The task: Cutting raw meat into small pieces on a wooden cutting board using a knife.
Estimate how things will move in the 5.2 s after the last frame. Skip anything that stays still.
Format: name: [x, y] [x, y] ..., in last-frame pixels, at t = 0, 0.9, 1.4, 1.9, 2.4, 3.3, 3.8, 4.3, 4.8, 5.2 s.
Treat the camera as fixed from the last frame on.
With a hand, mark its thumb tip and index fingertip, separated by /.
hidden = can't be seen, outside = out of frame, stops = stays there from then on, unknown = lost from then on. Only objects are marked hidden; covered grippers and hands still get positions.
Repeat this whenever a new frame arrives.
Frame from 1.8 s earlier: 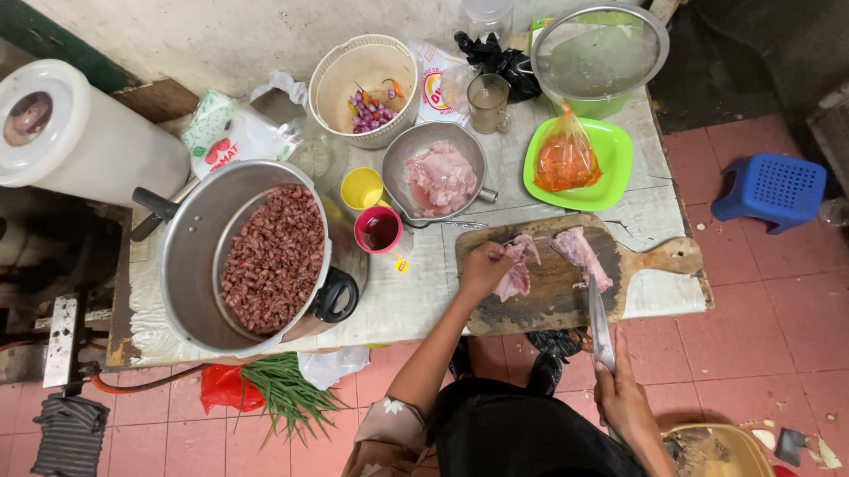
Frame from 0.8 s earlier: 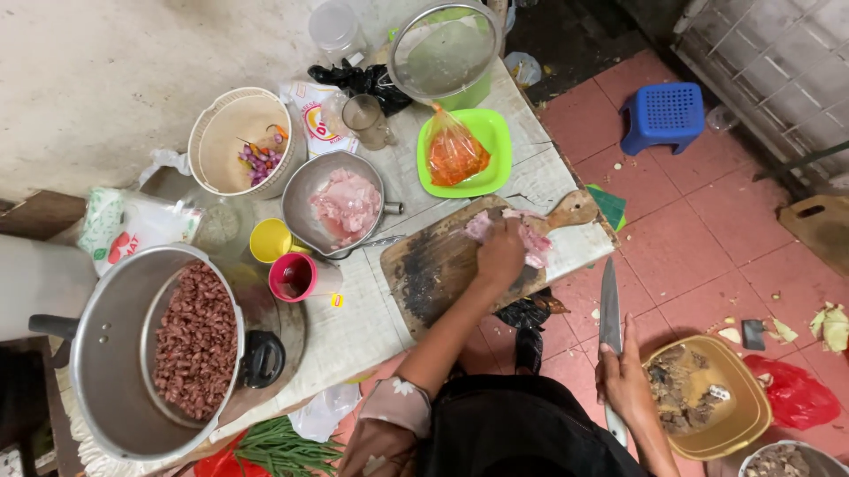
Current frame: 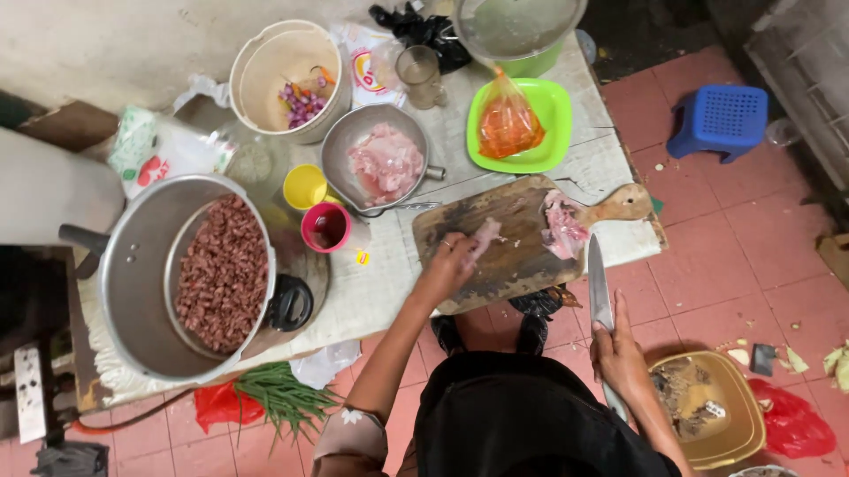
kitchen knife with white handle: [601, 305] [577, 306] [543, 299] [537, 299] [504, 297] [484, 292] [463, 259] [482, 277] [504, 286] [508, 280]
raw meat piece on the bone: [483, 240] [480, 256] [483, 252] [483, 247] [480, 238] [469, 241] [462, 238] [471, 244] [474, 249] [483, 240]
left hand: [469, 265]/[476, 242] [473, 236]/[469, 233] [466, 280]/[459, 259] [465, 265]/[463, 255] [471, 258]/[464, 255] [465, 267]/[453, 261] [463, 268]/[453, 262] [464, 268]/[454, 260] [468, 273]/[452, 252] [471, 255]/[468, 246]
right hand: [596, 325]/[625, 289] [576, 332]/[601, 296] [547, 323]/[560, 280] [542, 325]/[554, 282] [517, 323]/[505, 289] [502, 319]/[486, 282] [471, 272]/[459, 242] [491, 287]/[476, 263] [529, 313]/[507, 281] [519, 309]/[511, 273]

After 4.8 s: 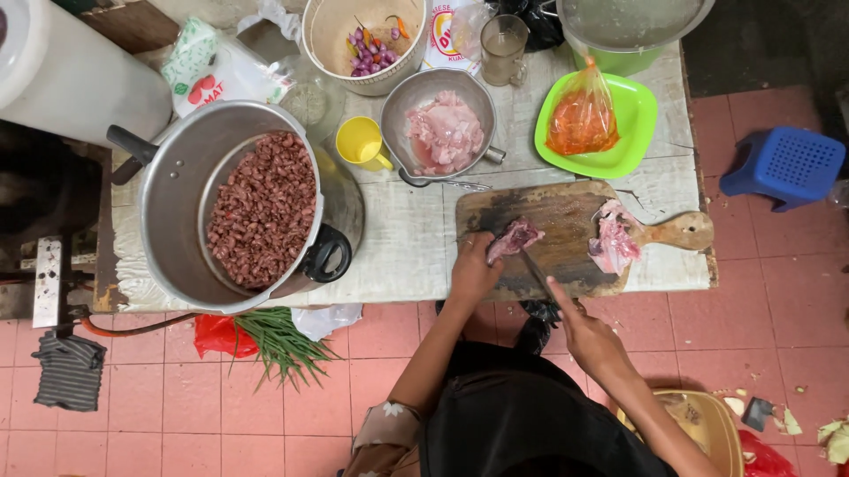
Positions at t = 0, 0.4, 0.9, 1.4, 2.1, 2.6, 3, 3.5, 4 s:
kitchen knife with white handle: [544, 285] [547, 280] [529, 277] [513, 251] [530, 277] [531, 283] [523, 278] [513, 268] [510, 281]
raw meat piece on the bone: [515, 240] [525, 233] [511, 221] [513, 221] [509, 225] [513, 229] [512, 230] [500, 230] [503, 237]
left hand: [502, 262]/[491, 237] [508, 245]/[508, 235] [497, 248]/[496, 237] [498, 247]/[498, 242] [495, 253]/[496, 246] [491, 252]/[494, 248] stops
right hand: [564, 318]/[548, 281] [553, 311]/[552, 274] [539, 312]/[535, 275] [519, 271]/[510, 236] [540, 300]/[530, 268] [537, 296]/[523, 269] [528, 290]/[519, 261] [527, 292]/[516, 259] [520, 310]/[512, 273]

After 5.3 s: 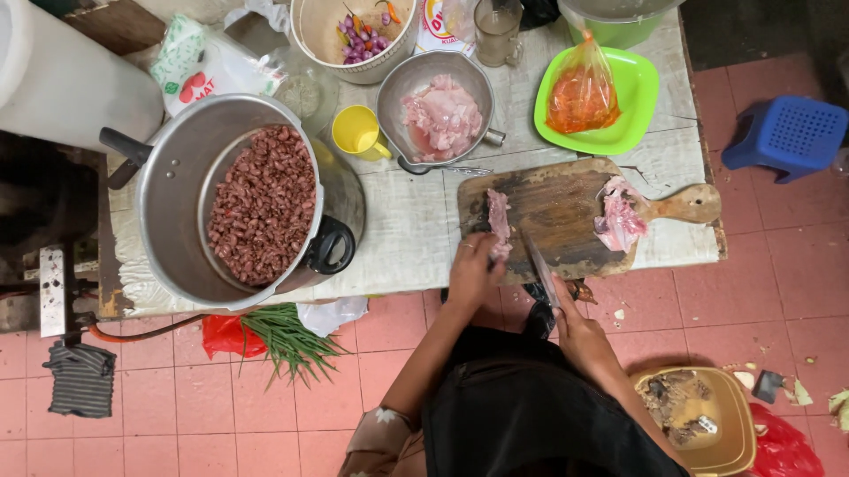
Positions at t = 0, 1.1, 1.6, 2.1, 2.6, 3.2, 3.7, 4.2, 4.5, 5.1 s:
kitchen knife with white handle: [545, 277] [501, 273] [501, 268] [522, 274] [542, 266] [530, 263] [525, 261] [556, 273] [541, 269] [524, 253]
raw meat piece on the bone: [499, 223] [483, 229] [481, 228] [483, 230] [506, 217] stops
left hand: [500, 260]/[496, 238] [487, 264]/[486, 261] [485, 266]/[483, 261] [481, 267]/[479, 255] [509, 248]/[493, 228] [509, 240]/[504, 235] [506, 240]/[501, 237] [500, 247]/[500, 218] [519, 240]/[508, 225] [506, 241]/[503, 239]
right hand: [553, 313]/[549, 274] [527, 314]/[509, 274] [530, 306]/[505, 267] [548, 314]/[531, 279] [560, 307]/[548, 269] [555, 298]/[538, 264] [560, 303]/[534, 261] [585, 320]/[571, 280] [564, 310]/[551, 272] [542, 278]/[525, 246]

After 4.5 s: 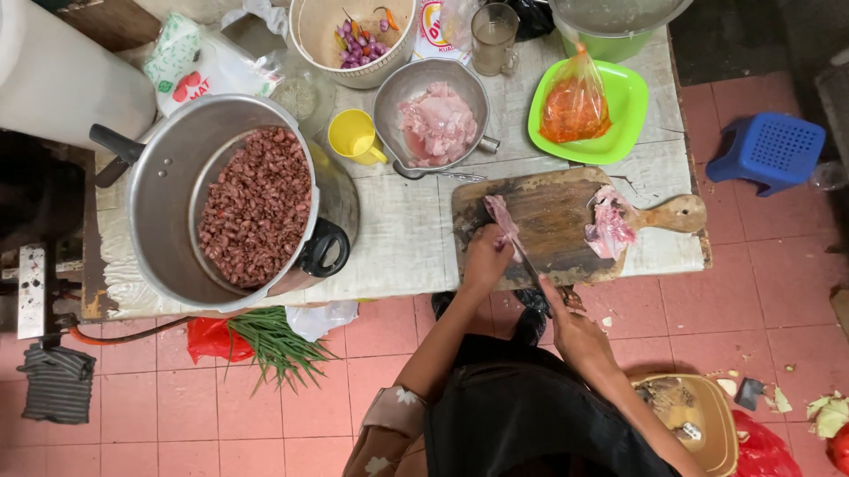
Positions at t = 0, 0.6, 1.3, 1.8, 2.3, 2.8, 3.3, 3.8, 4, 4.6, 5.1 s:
kitchen knife with white handle: [536, 277] [520, 261] [523, 266] [514, 264] [528, 284] [525, 276] [517, 270] [506, 256] [515, 267] [538, 291] [563, 291]
left hand: [513, 248]/[503, 232] [500, 249]/[498, 247] [498, 249]/[497, 246] [497, 250]/[496, 248] [497, 250]/[497, 245] [499, 254]/[494, 240] [495, 252]/[491, 249] [495, 254]/[493, 252] [494, 254]/[492, 252] [487, 254]/[487, 237] [511, 256]/[504, 242]
right hand: [558, 319]/[545, 280] [537, 286]/[520, 255] [529, 281]/[520, 252] [526, 285]/[515, 252] [550, 324]/[538, 292] [548, 319]/[534, 284] [543, 312]/[526, 275] [519, 276]/[504, 245] [536, 301]/[521, 269] [570, 336]/[553, 300] [573, 328]/[566, 287]

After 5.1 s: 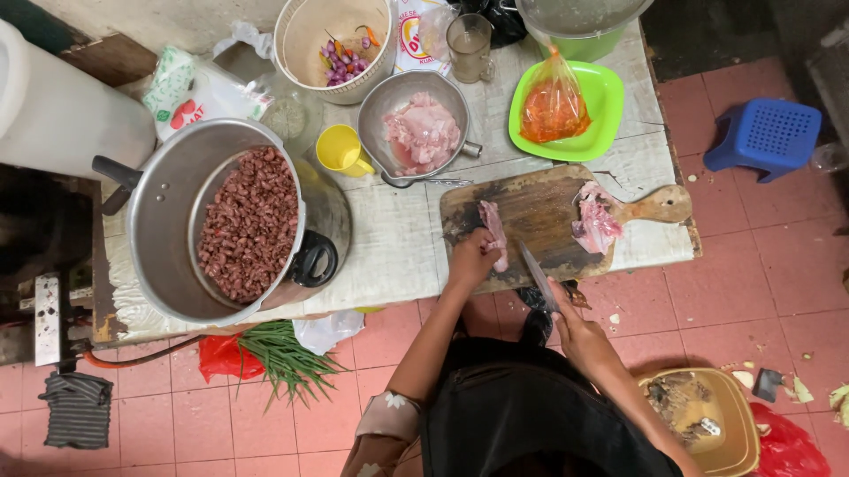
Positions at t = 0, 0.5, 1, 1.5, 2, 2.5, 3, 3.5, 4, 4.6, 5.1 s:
kitchen knife with white handle: [544, 285] [541, 276] [516, 277] [512, 273] [506, 273] [521, 292] [516, 266] [508, 275] [496, 268] [490, 275] [486, 266]
raw meat piece on the bone: [494, 232] [492, 217] [512, 232] [511, 232] [510, 235] [505, 235] [507, 233] [510, 234] [502, 231] stops
left hand: [498, 255]/[491, 243] [492, 246]/[490, 238] [489, 253]/[486, 249] [484, 255]/[482, 251] [480, 255]/[479, 251] [477, 252]/[473, 249] [484, 253]/[480, 245] [481, 255]/[481, 247] [474, 253]/[474, 247] [470, 253]/[470, 248] [465, 260]/[467, 255]
right hand: [555, 321]/[547, 281] [546, 310]/[541, 267] [526, 306]/[518, 271] [521, 293]/[512, 262] [513, 291]/[506, 261] [533, 318]/[522, 287] [523, 293]/[515, 258] [516, 296]/[509, 266] [503, 284]/[497, 259] [495, 296]/[494, 269] [492, 287]/[488, 258]

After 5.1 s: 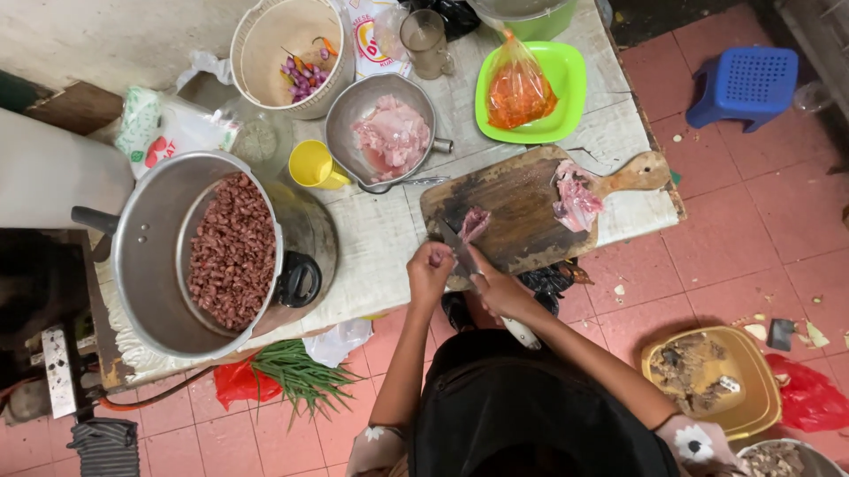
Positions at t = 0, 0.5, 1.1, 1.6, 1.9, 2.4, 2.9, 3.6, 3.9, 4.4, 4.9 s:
kitchen knife with white handle: [467, 261] [478, 257] [501, 235] [476, 248] [462, 241] [471, 246] [507, 266] [491, 256] [484, 260] [460, 247] [468, 258]
raw meat piece on the bone: [474, 225] [482, 233] [493, 211] [451, 219] [469, 223] [495, 237] [492, 238] [494, 234] [489, 235] [478, 228] [465, 221]
left hand: [448, 258]/[448, 253] [469, 269]/[462, 252] [476, 242]/[476, 238] [455, 260]/[457, 261] [457, 261]/[460, 264] [465, 261]/[467, 263] [460, 263]/[461, 267] [466, 259]/[463, 253] [462, 263]/[456, 251] [454, 262]/[454, 257] [451, 263]/[450, 259]
right hand: [475, 281]/[468, 253] [492, 276]/[493, 259] [507, 262]/[508, 243] [494, 266]/[503, 267] [482, 257]/[493, 259] [487, 264]/[500, 269] [526, 290]/[538, 294] [506, 277]/[520, 284] [503, 281]/[516, 288] [478, 267]/[491, 269] [482, 274]/[496, 278]

